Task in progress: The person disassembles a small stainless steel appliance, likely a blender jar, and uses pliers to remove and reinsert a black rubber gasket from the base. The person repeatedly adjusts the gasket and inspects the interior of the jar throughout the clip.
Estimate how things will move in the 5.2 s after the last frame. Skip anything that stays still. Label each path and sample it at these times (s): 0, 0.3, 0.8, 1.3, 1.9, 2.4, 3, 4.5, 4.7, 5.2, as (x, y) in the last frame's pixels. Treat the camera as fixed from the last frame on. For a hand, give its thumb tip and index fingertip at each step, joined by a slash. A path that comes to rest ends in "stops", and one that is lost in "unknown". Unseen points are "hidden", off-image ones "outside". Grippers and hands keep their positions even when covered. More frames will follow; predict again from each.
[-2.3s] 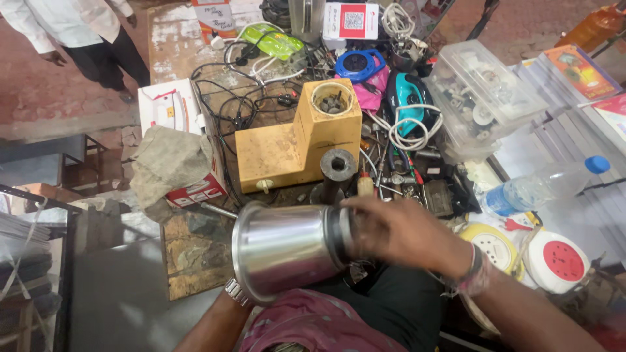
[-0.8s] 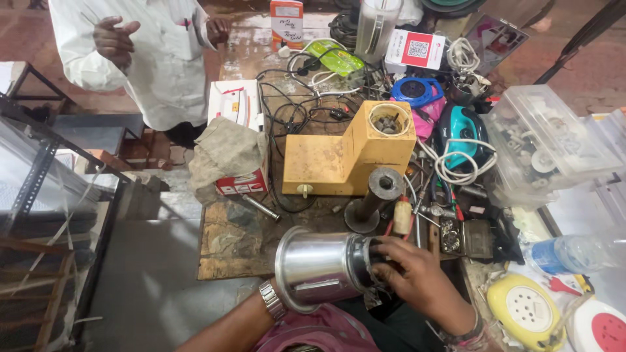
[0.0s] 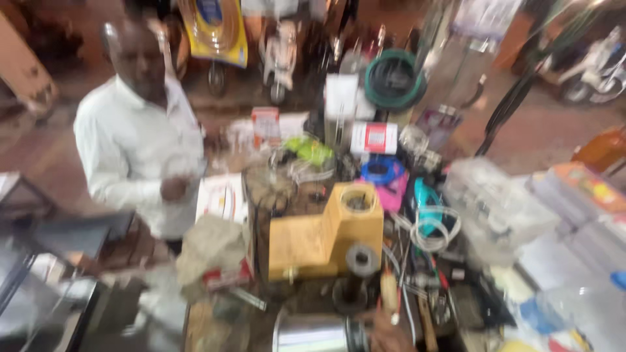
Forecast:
stainless steel blender jar: (315, 334) (312, 348) (310, 344) (306, 337) (305, 337) (307, 335) (304, 336) (309, 349) (301, 345) (298, 323)
round black rubber coupler: (361, 337) (360, 334) (354, 321) (340, 320) (336, 317) (332, 315) (333, 315) (346, 329) (361, 308) (344, 329)
left hand: (335, 311)/(344, 297) (325, 349)/(336, 336) (329, 329)/(338, 315) outside/(340, 315) outside/(343, 310) outside/(348, 310) (353, 345)/(350, 306) outside/(341, 320) (332, 348)/(330, 315) (326, 323)/(326, 298)
right hand: (363, 331)/(362, 321) outside/(362, 326) outside/(364, 323) outside/(353, 319) (343, 350)/(343, 304) (343, 345)/(343, 295) (342, 345)/(345, 290) (354, 338)/(345, 318) (368, 322)/(365, 303) (352, 334)/(350, 322)

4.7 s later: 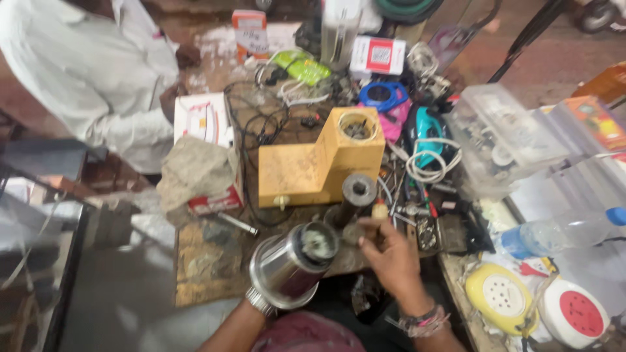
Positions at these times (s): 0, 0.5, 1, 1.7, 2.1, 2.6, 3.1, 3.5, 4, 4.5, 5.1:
stainless steel blender jar: (291, 264) (289, 244) (284, 262) (279, 266) (276, 265) (276, 264) (280, 263) (279, 266) (304, 257) stops
round black rubber coupler: (354, 234) (333, 250) stops
small metal washer: hidden hidden hidden hidden hidden hidden hidden (435, 232) (345, 233) (337, 244) (333, 240)
left hand: (322, 267)/(321, 238) (316, 245)/(318, 223) (311, 263)/(309, 237) (297, 262)/(293, 241) (285, 255)/(287, 239) (279, 249)/(282, 236) (300, 265)/(302, 247) (300, 272)/(301, 251) (337, 264)/(343, 249) (349, 268)/(351, 243) (342, 267)/(345, 240)
right hand: (359, 245)/(357, 228) (340, 254)/(338, 244) (464, 237)/(469, 229) (430, 236)/(429, 234) (427, 232)/(422, 227) (434, 235)/(433, 232) (425, 239)/(428, 236) (434, 233)/(438, 223) (352, 240)/(349, 230) (348, 250)/(341, 239) (340, 247)/(335, 236)

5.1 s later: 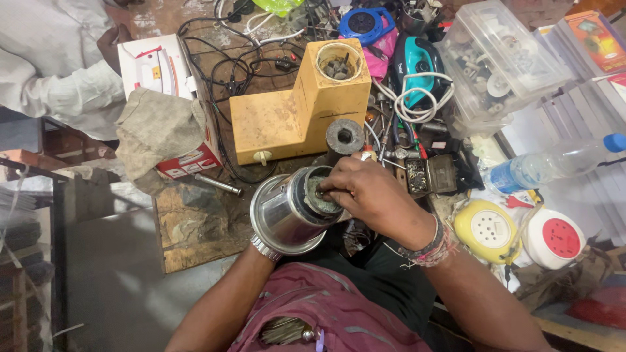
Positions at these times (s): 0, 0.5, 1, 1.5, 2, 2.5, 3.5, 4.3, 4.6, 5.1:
stainless steel blender jar: (292, 209) (261, 203) (273, 203) (274, 203) (285, 207) (281, 207) (285, 210) (287, 211) (284, 210) (300, 217)
round black rubber coupler: (322, 203) (322, 203) (319, 198) (333, 183) (316, 185) (329, 185) (338, 183) (331, 182) (331, 178) (333, 190)
left hand: (332, 217)/(333, 189) (292, 200)/(284, 173) (300, 202)/(294, 176) (303, 204)/(298, 179) (327, 210)/(328, 185) (296, 197)/(303, 175) (305, 207)/(311, 183) (311, 198)/(323, 177) (320, 210)/(322, 177) (339, 217)/(346, 184)
right hand: (327, 198)/(321, 187) (326, 197)/(331, 188) (319, 206)/(321, 195) (344, 195)/(342, 178) (327, 198)/(320, 178) (333, 196)/(331, 180) (339, 188)/(341, 187) (329, 190)/(338, 182) (342, 192)/(336, 179) (360, 188)/(337, 193)

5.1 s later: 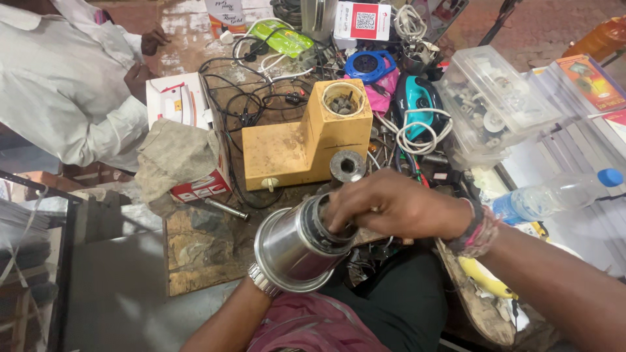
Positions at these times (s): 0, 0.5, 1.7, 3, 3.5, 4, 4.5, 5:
stainless steel blender jar: (303, 244) (301, 236) (292, 232) (297, 239) (297, 241) (299, 242) (287, 233) (289, 233)
round black rubber coupler: (334, 219) (333, 211) (340, 206) (339, 212) (337, 218) (339, 220) (338, 209) (337, 211)
left hand: (341, 246)/(348, 213) (333, 241)/(337, 211) (311, 225)/(321, 205) (332, 235)/(339, 207) (321, 218)/(336, 204) (327, 231)/(338, 210) (309, 221)/(319, 202) (304, 220)/(313, 200)
right hand: (359, 218)/(338, 222) (371, 195)/(351, 167) (341, 215)/(346, 203) (352, 210)/(350, 198) (359, 226)/(344, 226) (352, 229)/(335, 223) (341, 222)/(346, 203) (342, 217)/(342, 200)

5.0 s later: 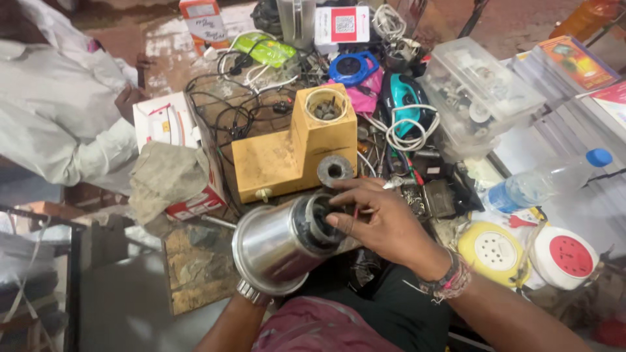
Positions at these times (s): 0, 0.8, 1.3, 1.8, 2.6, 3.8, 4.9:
stainless steel blender jar: (286, 242) (292, 259) (323, 229) (291, 298) (278, 285) (285, 213) (290, 222)
round black rubber coupler: (329, 217) (327, 233) hidden hidden hidden hidden hidden
red-handled pliers: hidden hidden hidden (370, 203) (370, 203) (414, 207) (331, 248)
small oil bottle with red cap: (365, 194) (365, 194) (365, 194) (365, 194) (390, 170) (415, 159) (415, 159)
left hand: (299, 228)/(306, 208) (307, 236)/(322, 212) (318, 258)/(324, 237) (290, 255)/(309, 256) (267, 250)/(288, 251) (247, 199)/(274, 194) (245, 192)/(256, 192)
right hand: (333, 223)/(332, 205) (341, 242)/(320, 227) (364, 209)/(355, 188) (325, 244)/(320, 243) (377, 183)/(390, 161) (412, 262)/(410, 245) (341, 276)/(331, 267)

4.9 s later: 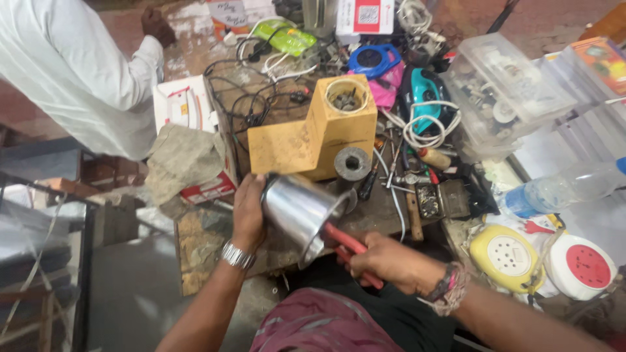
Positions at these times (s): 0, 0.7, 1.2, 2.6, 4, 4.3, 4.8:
stainless steel blender jar: (301, 213) (299, 252) (300, 253) (295, 221) (299, 248) (301, 253) (302, 257)
red-handled pliers: (342, 242) (338, 270) (334, 264) (333, 236) (339, 262) stops
left hand: (259, 180)/(269, 180) (272, 229)/(279, 227) (273, 230)/(279, 230) (261, 197)/(267, 189) (274, 224)/(280, 220) (275, 230)/(281, 228) (273, 237)/(279, 237)
right hand: (350, 270)/(340, 260) (341, 287)/(329, 278) (351, 284)/(324, 259) (349, 263)/(337, 261) (351, 281)/(332, 272) (355, 283)/(335, 275) (359, 287)/(338, 278)

